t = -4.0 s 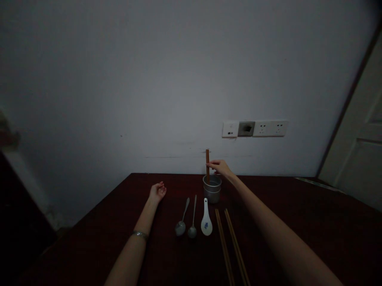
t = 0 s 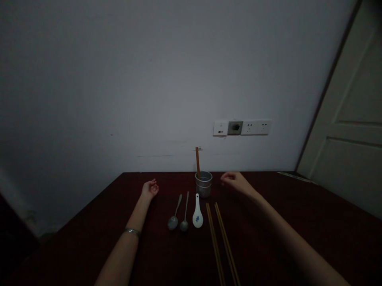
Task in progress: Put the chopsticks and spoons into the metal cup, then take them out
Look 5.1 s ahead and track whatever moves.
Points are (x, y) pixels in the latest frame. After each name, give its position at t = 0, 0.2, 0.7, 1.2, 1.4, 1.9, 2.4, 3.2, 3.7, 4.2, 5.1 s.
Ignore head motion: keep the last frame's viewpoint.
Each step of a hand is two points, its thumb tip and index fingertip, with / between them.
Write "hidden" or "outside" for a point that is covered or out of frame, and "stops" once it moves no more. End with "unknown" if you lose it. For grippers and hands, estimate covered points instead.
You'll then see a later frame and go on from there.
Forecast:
pair of wooden chopsticks: (227, 242) (227, 242) (227, 248) (229, 248) (229, 244) (232, 232) (223, 221) (220, 219) (216, 213) (216, 214) (216, 218)
left hand: (155, 184)/(154, 180) (156, 179)/(156, 175) (165, 169)/(164, 164) (203, 187)/(207, 187) (208, 191)/(211, 194) (226, 188)/(222, 198) (218, 177)/(220, 181) (218, 178)/(220, 182) (219, 181)/(223, 188) (219, 182)/(224, 186) (221, 187)/(224, 196)
right hand: (222, 180)/(222, 181) (222, 207)/(224, 210) (218, 216)/(220, 215) (218, 216)/(219, 214) (218, 212)/(219, 212) (219, 200)/(222, 204) (217, 199)/(211, 200) (215, 206)/(205, 201) (226, 180)/(215, 167) (223, 181)/(213, 170) (225, 185)/(212, 173)

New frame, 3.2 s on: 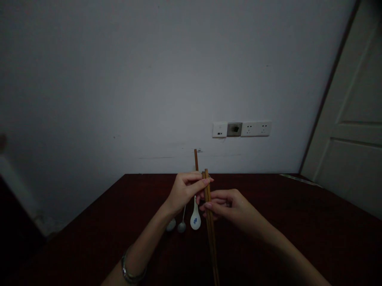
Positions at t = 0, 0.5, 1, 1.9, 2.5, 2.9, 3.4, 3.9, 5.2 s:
pair of wooden chopsticks: (211, 221) (206, 216) (205, 215) (206, 219) (198, 214) (197, 217) (198, 217) (199, 214) (199, 204)
left hand: (209, 181)/(213, 184) (210, 183)/(215, 190) (210, 184)/(216, 188) (212, 189)/(215, 198) (201, 177)/(206, 181) (193, 169)/(198, 172) (194, 171)/(199, 173) (197, 175)/(199, 177) (201, 183)/(206, 182)
right hand: (206, 208)/(197, 203) (215, 182)/(206, 169) (213, 183)/(204, 172) (215, 187)/(202, 176) (209, 186)/(202, 187) (192, 201)/(191, 204) (193, 200)/(193, 204) (194, 201)/(194, 205) (198, 195)/(194, 192)

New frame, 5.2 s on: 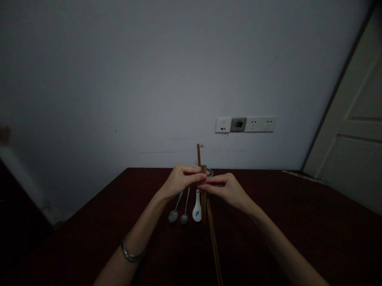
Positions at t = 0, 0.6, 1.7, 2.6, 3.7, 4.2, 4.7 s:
pair of wooden chopsticks: (204, 196) (204, 199) (206, 205) (206, 213) (203, 204) (203, 204) (211, 167)
left hand: (206, 177)/(210, 175) (209, 183)/(212, 185) (211, 182)/(214, 184) (212, 187)/(214, 190) (205, 173)/(207, 176) (204, 174)/(206, 177) (177, 156)/(182, 156)
right hand: (203, 188)/(198, 185) (204, 194)/(200, 192) (219, 178)/(209, 169) (222, 172)/(212, 168) (202, 190)/(201, 192) (200, 190)/(201, 192) (210, 155)/(211, 157)

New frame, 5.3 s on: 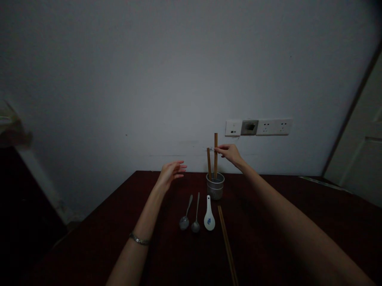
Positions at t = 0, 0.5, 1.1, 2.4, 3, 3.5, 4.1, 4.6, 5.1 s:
pair of wooden chopsticks: (215, 157) (214, 164) (213, 165) (213, 165) (218, 165) stops
pair of wooden chopsticks: (227, 244) (227, 244) (227, 244) (227, 244) (227, 244) (227, 244) (230, 256) stops
left hand: (181, 165)/(184, 163) (183, 168)/(186, 165) (185, 169)/(188, 166) (186, 171)/(190, 169) (189, 174)/(193, 171) (218, 201)/(218, 206) (225, 213)/(223, 208) unknown
right hand: (215, 149)/(215, 150) (213, 159)/(214, 160) (212, 163)/(213, 164) (213, 164)/(214, 164) (227, 164)/(227, 165) (242, 195)/(241, 200) (243, 202)/(242, 207) (240, 204)/(239, 209) (239, 204)/(238, 209)

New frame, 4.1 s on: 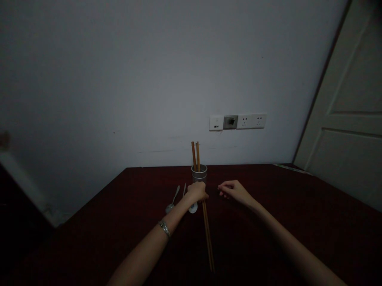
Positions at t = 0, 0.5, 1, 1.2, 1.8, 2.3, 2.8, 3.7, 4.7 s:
pair of wooden chopsticks: (208, 231) (208, 232) (208, 232) (208, 232) (205, 223) (200, 208) (204, 203) (201, 196) (201, 199)
right hand: (219, 186)/(219, 191) (216, 188)/(216, 192) (215, 188)/(215, 192) (215, 188)/(215, 192) (215, 184)/(215, 191) (203, 186)/(196, 184) (200, 187)/(198, 191) (215, 173)/(207, 161) (214, 170)/(206, 159)

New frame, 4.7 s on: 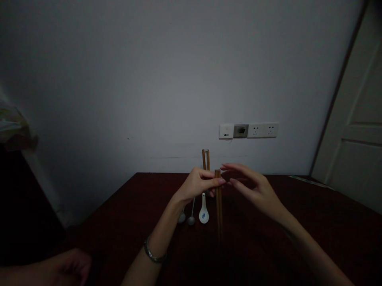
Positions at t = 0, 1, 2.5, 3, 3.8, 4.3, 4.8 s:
pair of wooden chopsticks: (219, 209) (217, 221) (215, 159) (213, 164) stops
left hand: (225, 181)/(223, 190) (219, 174)/(219, 182) (173, 181)/(176, 184) stops
right hand: (232, 180)/(223, 168) (212, 193)/(211, 195) (215, 152)/(216, 153) (212, 160)/(213, 162) (212, 163)/(213, 164) (212, 164)/(212, 164) (213, 166)/(214, 163)

